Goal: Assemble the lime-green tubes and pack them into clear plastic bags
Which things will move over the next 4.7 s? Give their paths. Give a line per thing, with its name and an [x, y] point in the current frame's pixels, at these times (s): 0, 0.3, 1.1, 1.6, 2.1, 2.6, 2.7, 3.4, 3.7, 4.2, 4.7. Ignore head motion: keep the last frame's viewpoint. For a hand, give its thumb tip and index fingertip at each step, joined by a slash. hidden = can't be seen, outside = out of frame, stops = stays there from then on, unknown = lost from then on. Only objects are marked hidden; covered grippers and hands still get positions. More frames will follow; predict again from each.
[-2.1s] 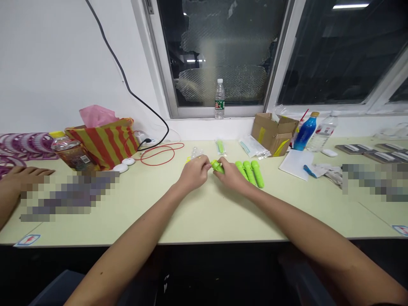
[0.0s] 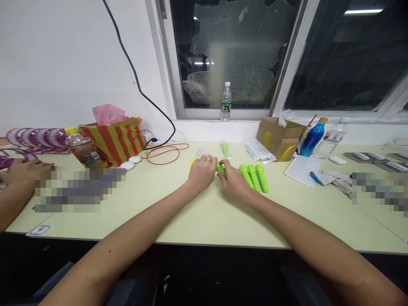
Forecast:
left hand: [210, 166]/[214, 166] [216, 167]/[213, 167] [215, 166]/[213, 167] [210, 174]/[213, 174] [215, 173]/[211, 176] [218, 164]/[215, 162] [217, 164]/[216, 162] [209, 163]/[212, 163] [214, 165]/[210, 165] [212, 164]/[208, 166] [212, 166]/[209, 170]
right hand: [220, 174]/[219, 166] [223, 175]/[222, 165] [222, 174]/[222, 169] [222, 178]/[225, 176] [220, 178]/[220, 176] [224, 172]/[222, 162] [222, 175]/[220, 163] [221, 173]/[220, 161] [227, 175]/[225, 159] [227, 173]/[227, 171] [226, 173]/[226, 172]

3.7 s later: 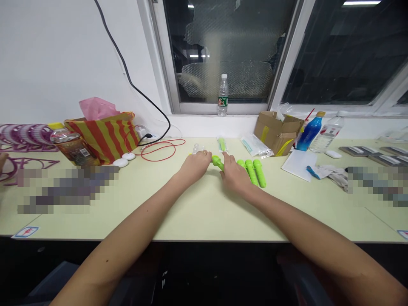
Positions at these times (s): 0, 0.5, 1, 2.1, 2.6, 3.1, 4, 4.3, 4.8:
lime-green tube: [219, 163] [218, 161] [218, 162] [218, 162] [218, 163] [218, 161] [220, 165] [221, 166] [220, 172]
left hand: [211, 161]/[207, 161] [209, 160]/[205, 163] [209, 162]/[206, 166] [210, 159]/[207, 160] [211, 161]/[211, 159] [208, 161]/[218, 157] [208, 165]/[216, 161] [210, 164]/[217, 160] [215, 169]/[215, 171]
right hand: [224, 171]/[222, 155] [224, 169]/[224, 167] [223, 169]/[223, 168] [222, 168]/[224, 166] [224, 168]/[224, 166] [225, 165]/[223, 162] [225, 168]/[223, 166] [226, 169]/[223, 166] [229, 171]/[222, 171]

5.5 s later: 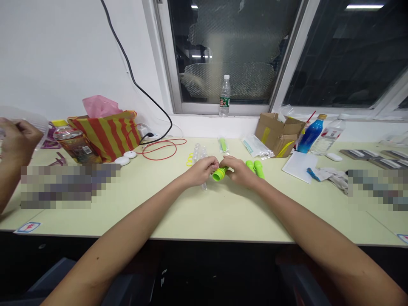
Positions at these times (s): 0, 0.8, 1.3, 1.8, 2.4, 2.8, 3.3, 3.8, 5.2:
lime-green tube: [221, 173] [222, 163] stops
left hand: [216, 167]/[216, 171] [213, 160]/[214, 159] [212, 161]/[215, 160] [212, 160]/[215, 160] [213, 163]/[215, 165] [214, 160]/[217, 159] [217, 163]/[219, 160] [217, 161]/[216, 161] [216, 163]/[214, 160]
right hand: [229, 171]/[220, 171] [221, 169]/[226, 166] [216, 169]/[224, 167] [217, 170]/[225, 169] [218, 170]/[225, 169] [217, 167]/[227, 166] [218, 167]/[226, 166] [216, 167]/[226, 166] [216, 166]/[223, 164]

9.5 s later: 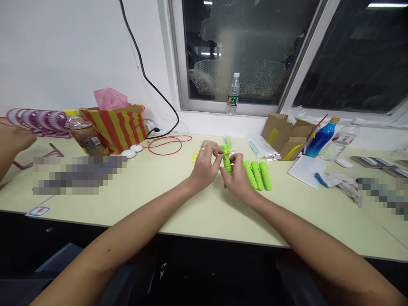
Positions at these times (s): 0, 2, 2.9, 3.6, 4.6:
lime-green tube: [227, 162] [231, 157] [230, 161] [229, 161] [239, 158]
right hand: [222, 168]/[230, 163] [227, 159]/[231, 159] [226, 162]/[233, 161] [227, 165]/[231, 162] [232, 161]/[235, 160]

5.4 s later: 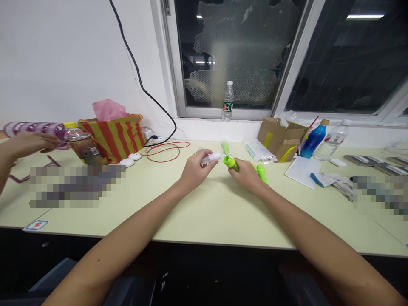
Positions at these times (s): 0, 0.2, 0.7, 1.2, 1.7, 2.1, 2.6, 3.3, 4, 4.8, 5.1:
lime-green tube: [232, 164] [230, 166] [228, 172] [228, 174] [236, 164] [233, 170] [227, 171] [226, 171] [228, 169] [225, 171] [232, 178]
small white insert with red dot: [212, 158] [215, 166] [215, 171] [217, 172] [231, 151] [233, 151] [218, 165] [216, 166] [215, 166] [215, 170] [220, 176]
clear plastic cap: hidden hidden hidden hidden hidden hidden [206, 157] [211, 162] [210, 165] [212, 169] [216, 175]
left hand: [217, 163]/[214, 157] [221, 169]/[219, 165] [220, 172]/[221, 172] [222, 175]/[223, 162] [202, 157]/[202, 148] [203, 164]/[197, 163] [204, 152]/[201, 157] [213, 158]/[212, 155] [216, 166]/[212, 166] [220, 168]/[215, 173] [226, 178]/[222, 179]
right hand: [232, 169]/[233, 170] [230, 171]/[232, 171] [230, 175]/[231, 174] [229, 177]/[231, 177] [227, 166]/[232, 171] [224, 167]/[226, 171] [225, 177]/[228, 179] [222, 175]/[230, 172] [224, 174]/[228, 175] [224, 176]/[229, 175] [230, 184]/[236, 186]

